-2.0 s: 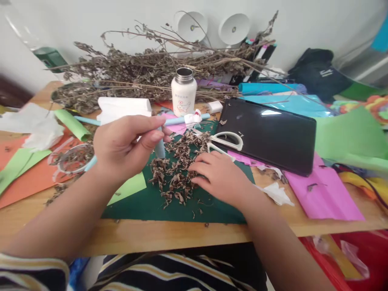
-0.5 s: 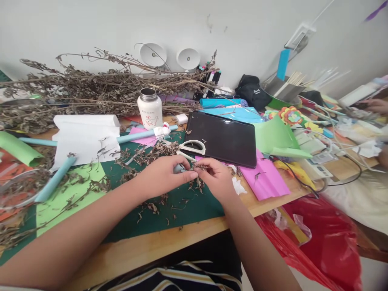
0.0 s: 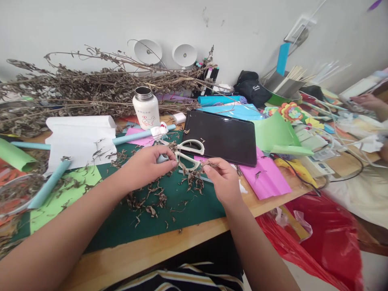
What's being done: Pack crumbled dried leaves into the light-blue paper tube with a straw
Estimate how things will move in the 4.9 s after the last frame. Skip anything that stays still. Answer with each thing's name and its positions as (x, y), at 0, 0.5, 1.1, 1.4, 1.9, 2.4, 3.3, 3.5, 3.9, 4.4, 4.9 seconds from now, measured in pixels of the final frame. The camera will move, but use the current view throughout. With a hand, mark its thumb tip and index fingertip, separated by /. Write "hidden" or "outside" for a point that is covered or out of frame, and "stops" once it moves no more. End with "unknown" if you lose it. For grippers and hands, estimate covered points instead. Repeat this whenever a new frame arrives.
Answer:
short light-blue paper tube: (162, 159) (160, 158) (174, 180) (181, 191) (183, 192) (186, 199) (174, 177) (208, 209) (208, 208) stops
pinch of crumbled dried leaves: (206, 165) (196, 184) (205, 195) (204, 201) (204, 196) (210, 194) (223, 190) (227, 191) (226, 200) (210, 205) (209, 206)
left hand: (178, 164)/(174, 166) (177, 160)/(174, 163) (182, 182)/(183, 166) (197, 200)/(196, 202) (194, 194)/(193, 197) (194, 200)/(191, 205) (190, 184)/(191, 173) (205, 214)/(220, 199) (210, 215)/(210, 206) (212, 211)/(210, 211) (210, 211)/(212, 209)
right hand: (204, 166)/(202, 164) (194, 186)/(192, 184) (206, 198)/(209, 195) (203, 205)/(202, 203) (206, 199)/(205, 194) (195, 201)/(198, 202) (228, 183)/(223, 182) (230, 191)/(229, 188) (229, 200)/(230, 196) (212, 205)/(208, 205) (219, 209)/(208, 205)

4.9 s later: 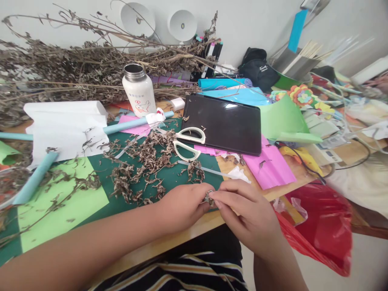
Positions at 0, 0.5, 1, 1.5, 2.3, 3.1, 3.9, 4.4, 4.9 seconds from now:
left hand: (211, 203)/(214, 201) (213, 206)/(211, 205) (213, 203)/(210, 202) (215, 206)/(212, 204) (206, 188)/(210, 194) (200, 180)/(199, 185) (203, 181)/(202, 188) (192, 169)/(192, 173) (209, 214)/(207, 195)
right hand: (222, 202)/(210, 199) (213, 198)/(213, 202) (214, 199)/(212, 201) (215, 199)/(212, 196) (213, 197)/(210, 194) (214, 201)/(212, 200) (213, 199)/(214, 200) (215, 198)/(211, 193) (218, 202)/(211, 204)

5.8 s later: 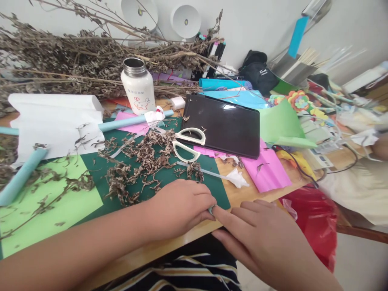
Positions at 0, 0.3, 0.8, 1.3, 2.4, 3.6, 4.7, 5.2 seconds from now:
translucent white straw: (208, 171) (208, 171) (208, 171) (208, 171) (208, 171) hidden hidden (285, 205)
left hand: (213, 214)/(211, 210) (212, 214)/(212, 208) (213, 213)/(207, 210) (211, 212)/(208, 206) (210, 212)/(209, 208) (212, 214)/(202, 206) (209, 214)/(205, 213) (207, 207)/(200, 213)
right hand: (218, 229)/(213, 214) (235, 228)/(225, 218) (222, 220)/(213, 217) (228, 213)/(221, 197) (241, 214)/(223, 210) unknown

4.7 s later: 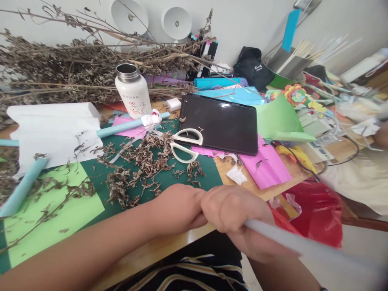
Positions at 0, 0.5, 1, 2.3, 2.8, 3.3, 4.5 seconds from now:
short light-blue paper tube: hidden hidden (203, 202) (208, 214) hidden hidden (210, 213)
translucent white straw: hidden hidden hidden (314, 211) (285, 226) (311, 224) hidden
right hand: (278, 231)/(242, 241) (256, 223)/(224, 227) (335, 194)/(273, 214) (381, 215)/(286, 233) (298, 234)/(254, 235) (277, 215)/(238, 221) unknown

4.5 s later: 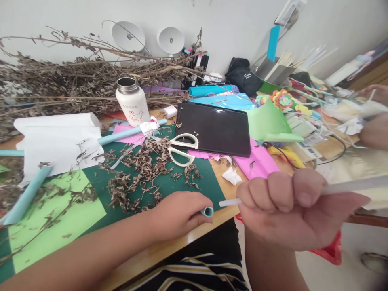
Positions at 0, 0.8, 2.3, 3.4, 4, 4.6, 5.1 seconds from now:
short light-blue paper tube: (207, 212) (208, 211) (193, 193) (174, 171) (172, 169) (174, 171) (140, 144)
translucent white straw: (324, 190) (311, 210) (238, 146) (217, 170) stops
small pinch of crumbled dried leaves: hidden hidden hidden (186, 172) hidden hidden (211, 174)
left hand: (211, 217)/(212, 213) (215, 218)/(208, 215) (194, 198)/(198, 200) (181, 174)/(184, 170) (185, 173)/(185, 173) (176, 169)/(171, 172) (147, 146)/(144, 145)

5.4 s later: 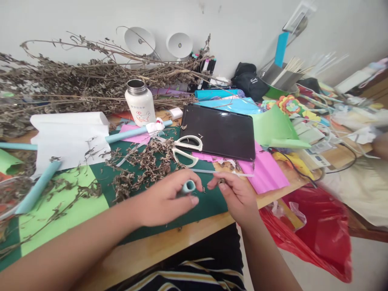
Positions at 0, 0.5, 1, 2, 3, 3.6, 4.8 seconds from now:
short light-blue paper tube: (189, 187) (203, 211) (205, 207) (210, 213) (211, 215) (195, 184) (196, 198)
small pinch of crumbled dried leaves: (221, 182) (211, 208) (206, 204) (210, 211) hidden hidden hidden
left hand: (193, 195)/(198, 192) (211, 217)/(221, 216) (209, 214)/(210, 215) (211, 218)/(211, 217) (209, 220)/(213, 214) (199, 195)/(201, 194) (206, 214)/(204, 205)
right hand: (221, 183)/(214, 176) (210, 209)/(204, 208) (209, 206)/(207, 202) (218, 219)/(211, 218) (213, 233)/(209, 219) (258, 185)/(239, 183) (206, 186)/(206, 184)

